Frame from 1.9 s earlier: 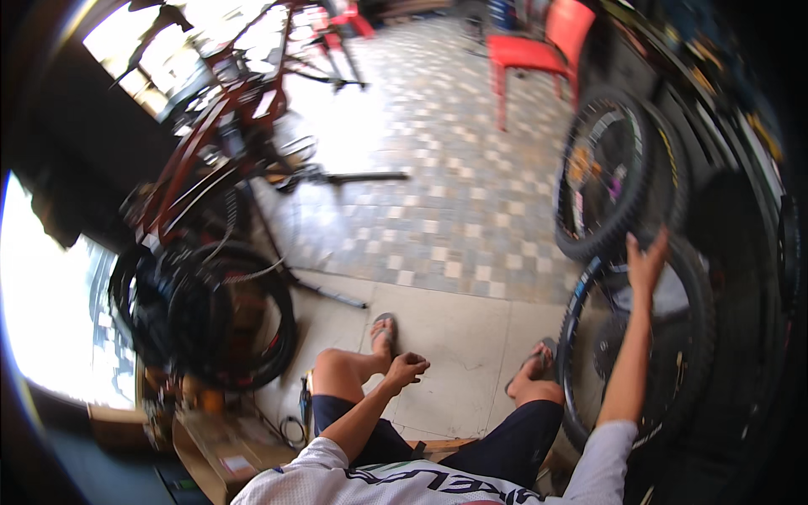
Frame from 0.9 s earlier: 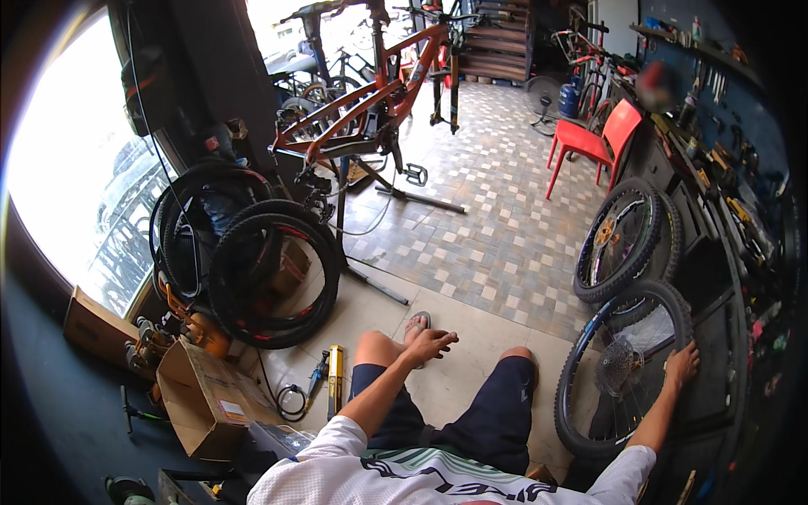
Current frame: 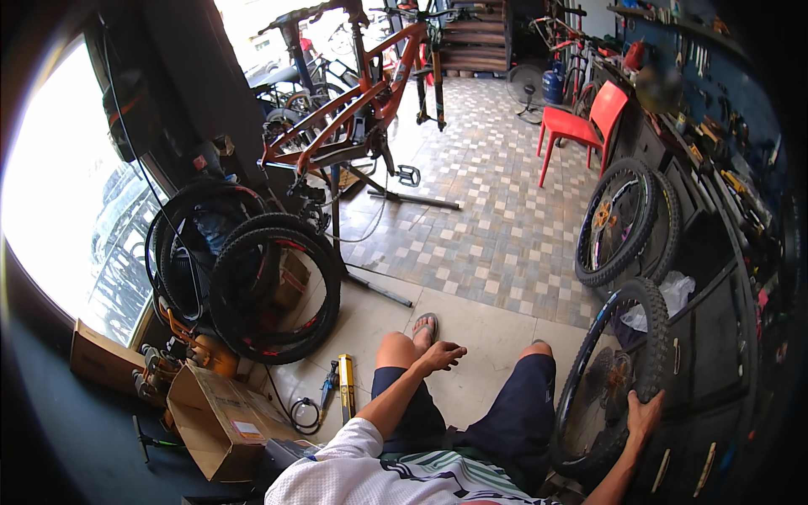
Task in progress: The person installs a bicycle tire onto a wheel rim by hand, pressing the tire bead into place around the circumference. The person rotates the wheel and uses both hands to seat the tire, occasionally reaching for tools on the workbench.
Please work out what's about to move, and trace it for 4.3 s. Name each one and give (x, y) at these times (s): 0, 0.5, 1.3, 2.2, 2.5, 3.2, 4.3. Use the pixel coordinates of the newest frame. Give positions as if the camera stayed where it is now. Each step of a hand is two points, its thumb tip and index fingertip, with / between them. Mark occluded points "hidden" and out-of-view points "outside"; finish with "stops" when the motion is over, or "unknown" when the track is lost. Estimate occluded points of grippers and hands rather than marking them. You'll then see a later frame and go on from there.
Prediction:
black knobby-tired bicycle wheel with gold hub and cassette: (611, 379) (597, 350) (496, 305) (496, 301) (495, 297) stops
left hand: (467, 348)/(463, 352) (452, 325)/(445, 326) (493, 303)/(484, 271) (500, 300)/(484, 279) (498, 292)/(480, 274) (488, 284)/(473, 265) unknown
right hand: (633, 395)/(662, 391) (622, 334)/(646, 315) (534, 297)/(531, 263) (546, 279)/(534, 252) (540, 270)/(529, 245) (532, 262)/(521, 238) (534, 263)/(525, 240)

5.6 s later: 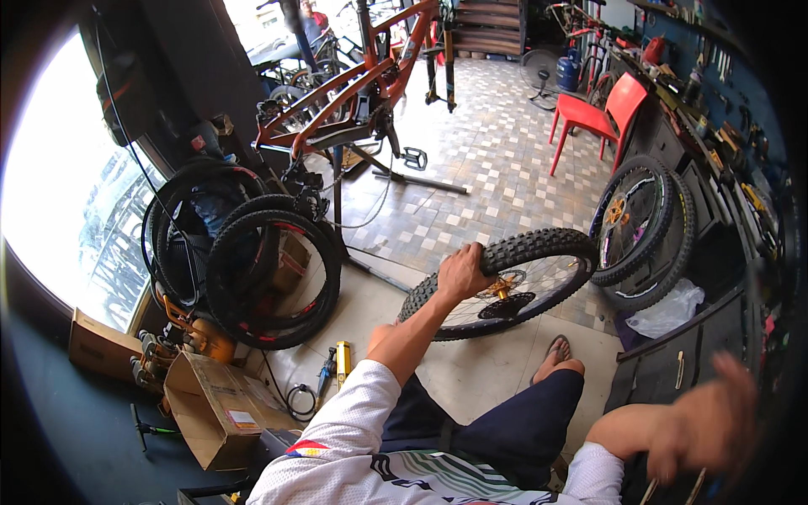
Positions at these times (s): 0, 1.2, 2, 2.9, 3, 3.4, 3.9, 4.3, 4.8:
left hand: (496, 273)/(482, 253) (508, 288)/(489, 262) (504, 290)/(491, 269) (508, 284)/(491, 262) stops
right hand: (690, 428)/(735, 364) (538, 245)/(539, 242) (524, 257)/(538, 248) (530, 247)/(540, 240) (530, 247)/(540, 240) (529, 247)/(538, 239) (530, 246)/(540, 239) (530, 247)/(539, 241) (538, 245)/(542, 242)

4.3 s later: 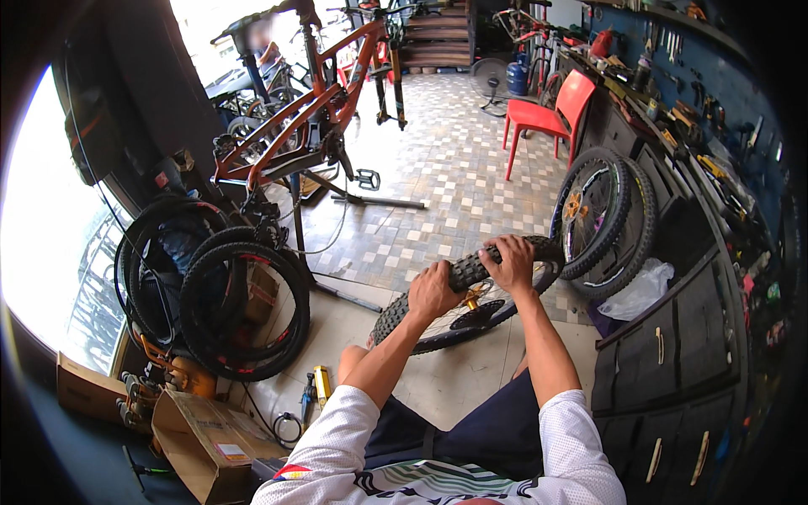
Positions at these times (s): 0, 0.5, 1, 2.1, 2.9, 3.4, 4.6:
right hand: (481, 252)/(490, 245) (488, 249)/(493, 246) (488, 247)/(492, 245) (492, 245)/(494, 243) (493, 246)/(494, 245) (485, 240)/(495, 217) (456, 250)/(464, 253)

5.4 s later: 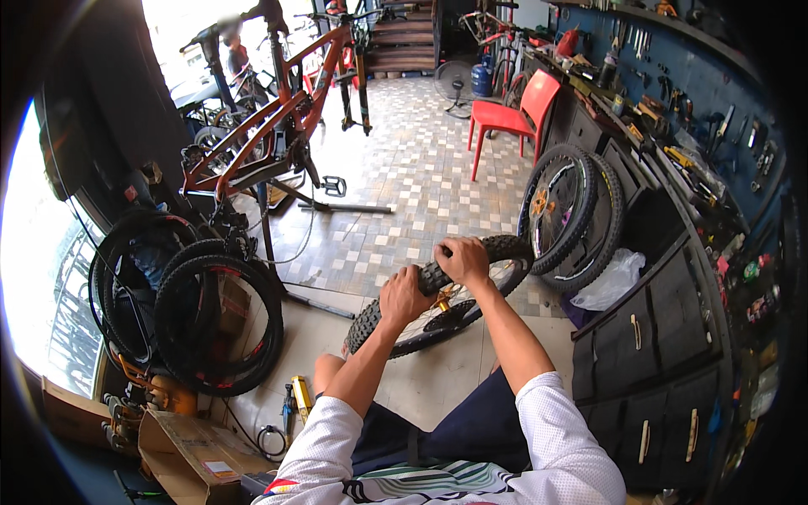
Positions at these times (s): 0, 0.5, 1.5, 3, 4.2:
right hand: (437, 246)/(442, 249) (436, 229)/(444, 217) (439, 247)/(440, 235) (446, 246)/(449, 249) (436, 243)/(450, 247)

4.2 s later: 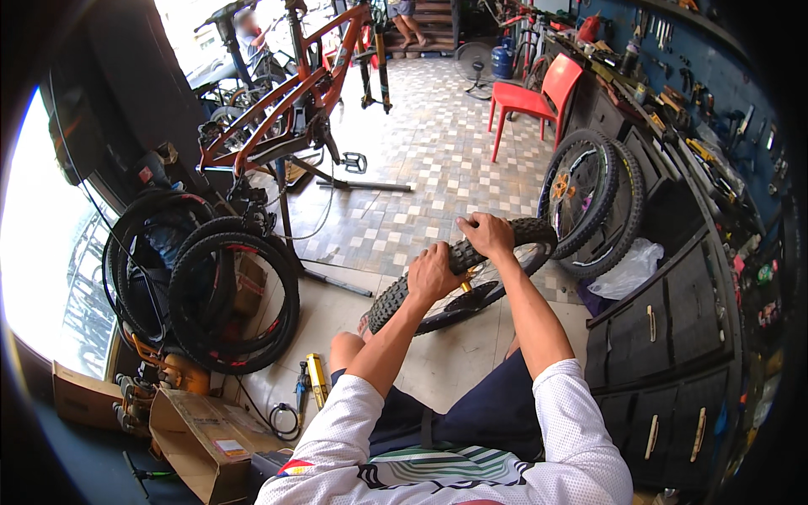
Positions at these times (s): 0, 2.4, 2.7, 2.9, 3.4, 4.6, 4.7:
black knobby-tired bicycle wheel with gold hub and cassette: (462, 279) (469, 281) (473, 281) (472, 280) (476, 279) (455, 292) (451, 297)
right hand: (458, 221)/(472, 226) (493, 208)/(501, 215) (499, 209)/(507, 216) (497, 208)/(505, 214) (502, 211)/(508, 218) (543, 284)/(522, 289) (548, 286)/(520, 293)

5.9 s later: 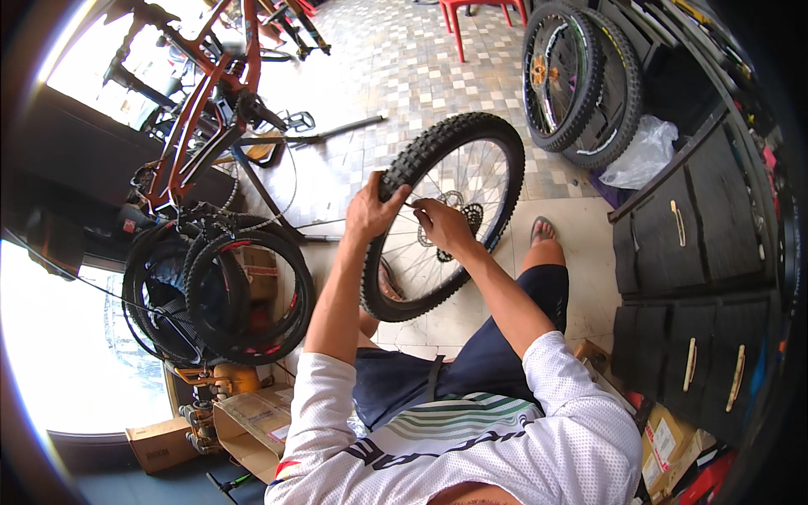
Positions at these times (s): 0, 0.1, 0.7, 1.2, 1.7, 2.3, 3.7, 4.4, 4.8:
black knobby-tired bicycle wheel with gold hub and cassette: (442, 217) (441, 220) (449, 213) (447, 217) (444, 220) (456, 230) (467, 211) stops
left hand: (408, 188)/(383, 178) (410, 191)/(383, 182) (437, 173)/(410, 170) (440, 173)/(410, 173) (430, 181)/(401, 177) (447, 168)/(436, 177) (493, 192)/(500, 193) (493, 192)/(507, 195) (493, 191)/(507, 193)
right hand: (420, 212)/(416, 207) (415, 210)/(410, 209) (436, 195)/(431, 195) (436, 198)/(433, 198) (425, 200)/(428, 203) (465, 138)/(467, 128) (451, 146)/(457, 145) stops

